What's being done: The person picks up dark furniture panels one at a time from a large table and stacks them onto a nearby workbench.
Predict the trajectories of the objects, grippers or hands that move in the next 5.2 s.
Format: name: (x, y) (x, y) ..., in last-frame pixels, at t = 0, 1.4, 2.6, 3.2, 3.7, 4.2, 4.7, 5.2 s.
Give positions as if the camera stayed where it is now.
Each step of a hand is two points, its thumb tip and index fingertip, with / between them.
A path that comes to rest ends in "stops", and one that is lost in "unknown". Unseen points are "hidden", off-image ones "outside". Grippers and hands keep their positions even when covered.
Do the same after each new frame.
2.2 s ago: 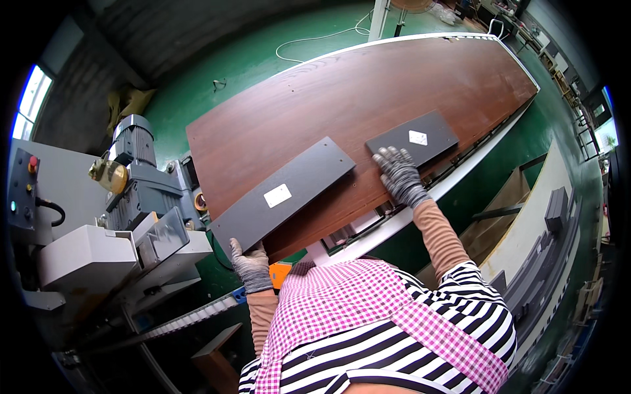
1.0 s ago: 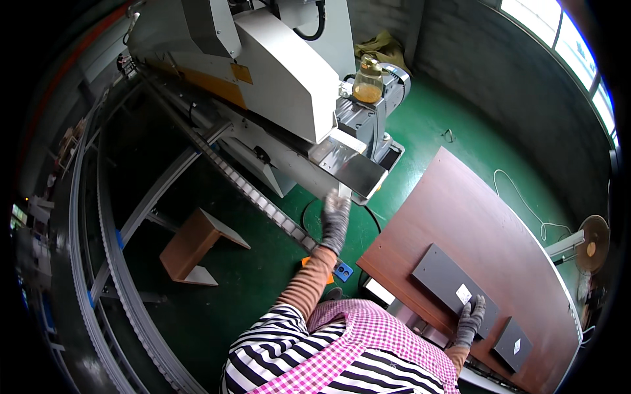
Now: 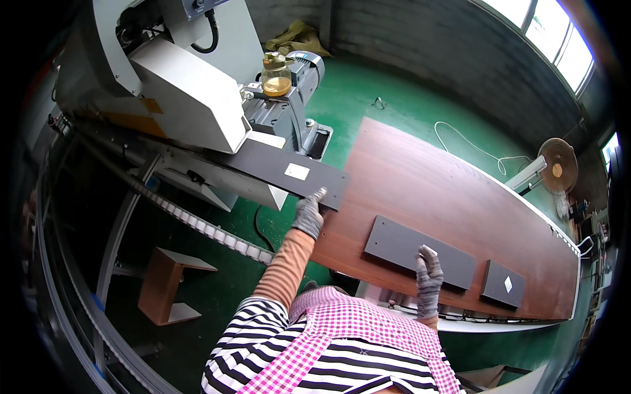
long dark grey panel with end label: (276, 169) (417, 247) (415, 249) (423, 210) (423, 210) (423, 210) (423, 210) hidden
long dark grey panel with end label: hidden hidden hidden hidden (239, 162) (280, 175) (383, 213) (420, 211)
left hand: (324, 188)/(320, 185) (361, 251)/(344, 221) (363, 245)/(349, 217) (315, 201)/(305, 195) (247, 162)/(233, 177) (315, 195)/(313, 192) (314, 194)/(313, 192) (352, 212)/(343, 215)
right hand: (421, 260)/(425, 248) (473, 263)/(482, 265) (473, 264)/(480, 267) (464, 248)/(475, 243) (407, 234)/(417, 219) (366, 235)/(370, 220) (452, 235)/(452, 233) (472, 238)/(482, 240)

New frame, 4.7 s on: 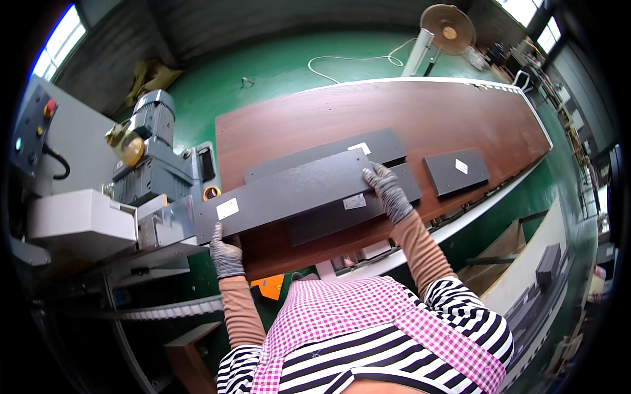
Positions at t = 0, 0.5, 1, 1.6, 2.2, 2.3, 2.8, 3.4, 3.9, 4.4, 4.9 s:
medium dark grey panel with central label: (350, 207) (350, 207) (347, 209) (318, 159) (329, 204) (332, 205) (331, 208) (331, 208) (331, 208) (331, 208) hidden
long dark grey panel with end label: (288, 191) (322, 164) (325, 163) (292, 187) (262, 209) (264, 212) (263, 228) (263, 228) (263, 228) (263, 228) hidden
long dark grey panel with end label: hidden hidden hidden hidden hidden hidden hidden (148, 229) (161, 231) (209, 235) (302, 231)
left hand: (217, 223)/(217, 220) (258, 213)/(254, 220) (294, 232)/(280, 226) (272, 181)/(241, 172) (281, 228)/(244, 213) (283, 232)/(246, 218) (168, 251)/(169, 255) (166, 228)/(173, 227) (202, 204)/(203, 201) (301, 201)/(302, 196) (228, 246)/(220, 237)
right hand: (364, 169)/(365, 164) (393, 152)/(407, 145) (406, 184)/(417, 183) (375, 138)/(396, 126) (399, 180)/(410, 180) (400, 180)/(411, 180) (405, 179)/(416, 166) (408, 189)/(411, 176) (392, 190)/(391, 178) (331, 201)/(322, 191) (421, 185)/(417, 181)

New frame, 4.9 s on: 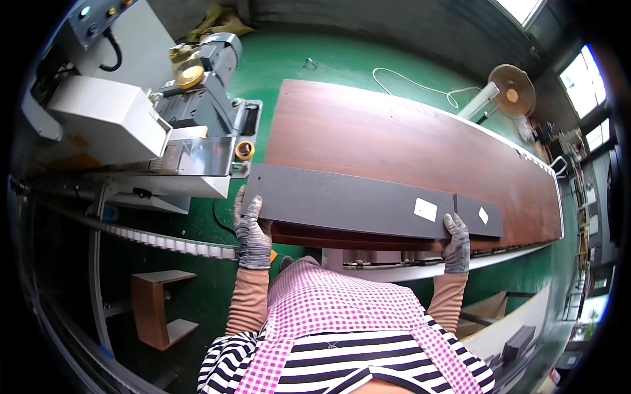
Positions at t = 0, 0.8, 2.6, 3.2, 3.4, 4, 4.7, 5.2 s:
long dark grey panel with end label: hidden hidden (190, 157) (253, 155) (299, 169) (357, 211) (365, 204) (368, 202)
left hand: (257, 198)/(250, 187) (282, 206)/(272, 191) (223, 156)/(227, 157) (312, 161)/(312, 162) (357, 197)/(359, 198) (260, 198)/(250, 185) (286, 200)/(272, 182) (293, 202)/(277, 184)
right hand: (449, 214)/(445, 210) (439, 216)/(442, 211) (463, 230)/(462, 227) (388, 184)/(378, 174) (371, 202)/(369, 192) (451, 225)/(446, 219) (446, 212)/(445, 210) (449, 201)/(442, 204)

